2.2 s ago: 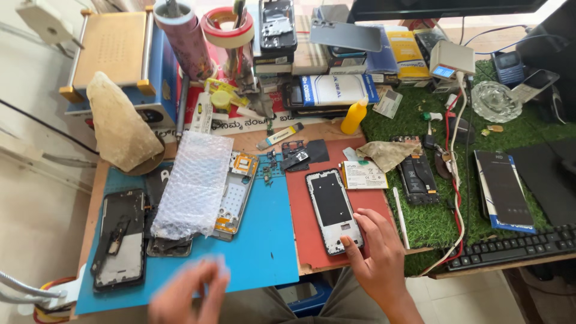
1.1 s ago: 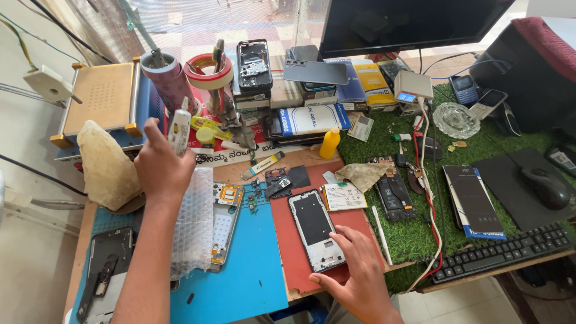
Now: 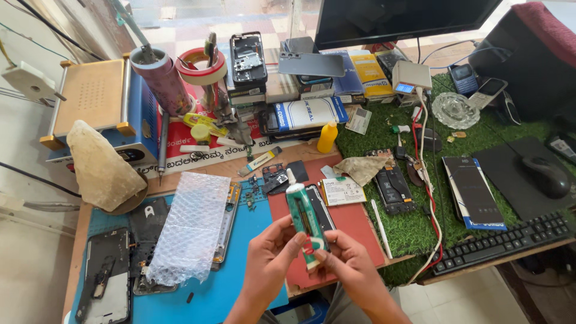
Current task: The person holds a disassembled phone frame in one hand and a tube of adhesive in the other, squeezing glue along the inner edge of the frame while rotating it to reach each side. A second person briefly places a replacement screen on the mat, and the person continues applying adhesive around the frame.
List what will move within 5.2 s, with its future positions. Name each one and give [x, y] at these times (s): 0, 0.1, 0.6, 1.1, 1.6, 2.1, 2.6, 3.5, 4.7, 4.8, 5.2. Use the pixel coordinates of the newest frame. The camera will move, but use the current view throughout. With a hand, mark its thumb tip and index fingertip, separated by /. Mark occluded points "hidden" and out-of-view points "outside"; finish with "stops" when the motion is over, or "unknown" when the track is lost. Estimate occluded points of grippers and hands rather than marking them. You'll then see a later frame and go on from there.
green and white adhesive tube: [306, 223] [313, 213] [330, 221] [330, 306] [339, 311] [339, 304] [339, 297] [336, 261] stops
small white adhesive cap: [291, 176] [302, 166] [337, 178] [316, 271] [264, 252] [237, 189] [232, 181] [223, 166] stops
left hand: [302, 236]/[304, 218] [311, 240]/[309, 233] [321, 257]/[317, 253] [322, 276]/[329, 275] [274, 252]/[276, 252] [245, 189]/[242, 182] [219, 163]/[226, 157] [314, 247]/[316, 241] [308, 241]/[312, 236] [308, 243]/[312, 238] [304, 245]/[310, 239]
right hand: [322, 253]/[316, 244] [324, 244]/[319, 238] [329, 245]/[324, 237] [334, 318]/[315, 285] [336, 318]/[328, 292] [337, 309]/[327, 296] [337, 305]/[328, 290] [336, 277]/[336, 238] [342, 277]/[341, 235] [345, 279]/[340, 236] [344, 283]/[338, 238]

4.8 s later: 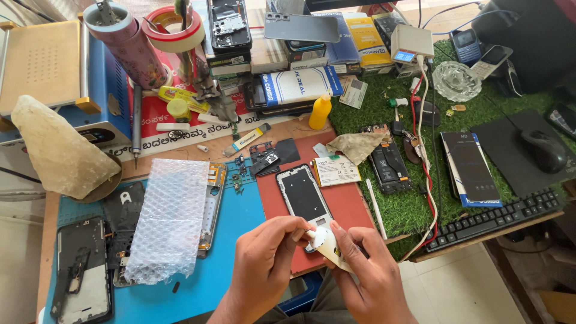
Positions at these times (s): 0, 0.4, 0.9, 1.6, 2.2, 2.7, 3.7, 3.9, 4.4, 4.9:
green and white adhesive tube: [330, 249] [329, 250] [329, 250] [328, 252] [339, 251] [344, 275] [321, 249] [319, 250] [330, 257] [328, 256]
left hand: [299, 231]/[303, 225] [295, 232]/[301, 226] [295, 238]/[302, 229] [295, 238]/[297, 233] [269, 249]/[275, 251] [317, 323]/[304, 309] [328, 294]/[315, 280] [315, 292]/[316, 284] [320, 296]/[320, 293] [315, 298]/[309, 295]
right hand: [339, 265]/[334, 222] [337, 268]/[332, 224] [324, 266]/[334, 226] [325, 269]/[334, 230] [335, 270]/[340, 229] [362, 275]/[331, 266] [336, 286]/[327, 272] [331, 288]/[322, 270] [336, 289]/[328, 284] [338, 285]/[327, 287]

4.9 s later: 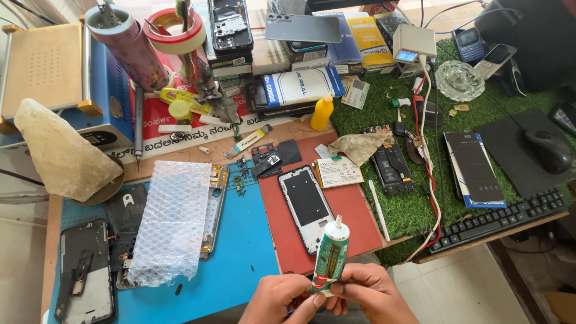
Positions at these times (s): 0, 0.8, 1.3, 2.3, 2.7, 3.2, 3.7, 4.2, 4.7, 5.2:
green and white adhesive tube: [330, 257] [330, 258] [320, 270] [356, 262] [357, 265] [382, 259] [396, 254] stops
left hand: [317, 300]/[312, 297] [319, 299]/[307, 297] [323, 292]/[317, 276] [345, 273]/[347, 269] [351, 272]/[351, 257] [319, 222]/[302, 224] [293, 169]/[296, 166] stops
right hand: [340, 287]/[330, 289] [337, 291]/[329, 294] [347, 304]/[338, 294] [393, 265]/[356, 260] [391, 263]/[358, 261] [416, 259]/[378, 260] [430, 255]/[394, 255] [429, 253]/[393, 258] [430, 255]/[397, 261] [432, 256]/[399, 266]

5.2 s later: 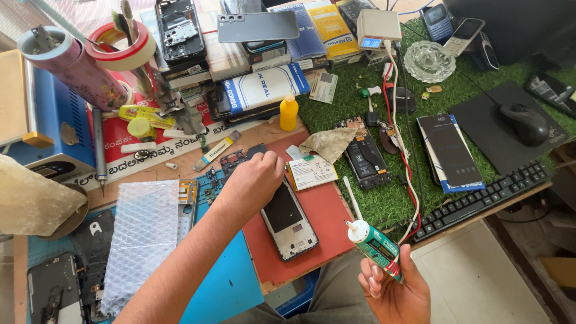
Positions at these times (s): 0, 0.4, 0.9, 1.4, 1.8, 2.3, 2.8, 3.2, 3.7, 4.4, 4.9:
left hand: [267, 179]/[270, 172] [265, 177]/[265, 172] [265, 177]/[265, 174] [270, 180]/[267, 174] [267, 180]/[265, 177] [271, 180]/[264, 178] [256, 177]/[268, 165] [266, 179]/[267, 172] [266, 180]/[264, 177] [264, 180]/[261, 180] [270, 183]/[260, 178]
right hand: [411, 248]/[379, 262] [411, 248]/[377, 259] [414, 249]/[379, 260] [410, 247]/[378, 258] [410, 246]/[379, 257] [410, 245]/[376, 249] [411, 245]/[379, 253] [412, 245]/[378, 249] stops

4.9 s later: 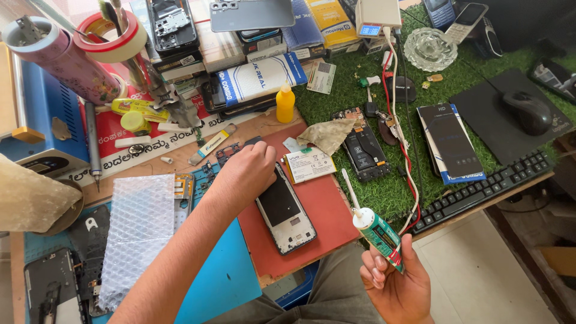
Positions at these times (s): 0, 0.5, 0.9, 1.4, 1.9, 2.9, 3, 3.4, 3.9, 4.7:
green and white adhesive tube: [379, 238] [376, 236] [352, 225] [348, 228] [340, 225] [314, 204] stops
silver phone frame with black center panel: [284, 208] [284, 208] [286, 210] [283, 210] [285, 214] [298, 263] [300, 264] [303, 267] [306, 266] [294, 252]
left hand: [267, 176]/[257, 171] [265, 167]/[264, 160] [284, 198]/[263, 156] [282, 195]/[260, 155] [272, 185]/[271, 173] [268, 204]/[315, 206] [267, 203]/[318, 208] [276, 204]/[320, 210] [280, 207]/[317, 206] [263, 195]/[300, 187]
right hand: [410, 236]/[376, 241] [408, 237]/[379, 246] [375, 238]/[368, 229] [358, 245]/[366, 237] [368, 240]/[378, 232] [344, 245]/[346, 239] [343, 234]/[342, 222] [324, 223]/[322, 211] [318, 227]/[322, 215] [310, 206]/[312, 197]

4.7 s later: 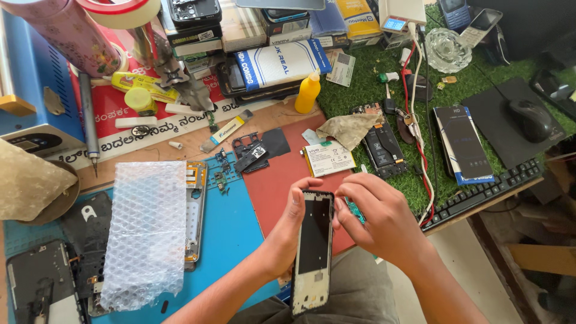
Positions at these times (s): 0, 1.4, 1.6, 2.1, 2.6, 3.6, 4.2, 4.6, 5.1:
green and white adhesive tube: [356, 212] [356, 212] [356, 212] [356, 212] [356, 212] [369, 223] [390, 229] [419, 222] [413, 218]
silver phone frame with black center panel: [314, 251] [301, 237] [302, 237] [295, 237] [295, 227] [295, 197] [294, 192] [308, 176] [308, 172]
left hand: [291, 191]/[323, 182] [289, 190]/[306, 170] [288, 185]/[310, 176] [260, 168]/[313, 174] [250, 165]/[300, 163] [268, 160]/[281, 147] [260, 154]/[265, 148] [267, 164]/[272, 159] [254, 161]/[280, 154]
right hand: [339, 204]/[343, 195] [311, 190]/[317, 174] [316, 187]/[320, 174] [351, 185]/[352, 188] [358, 180]/[365, 161] [398, 240]/[389, 241] [416, 242]/[403, 245] [442, 222]/[416, 215] [441, 225]/[414, 212]

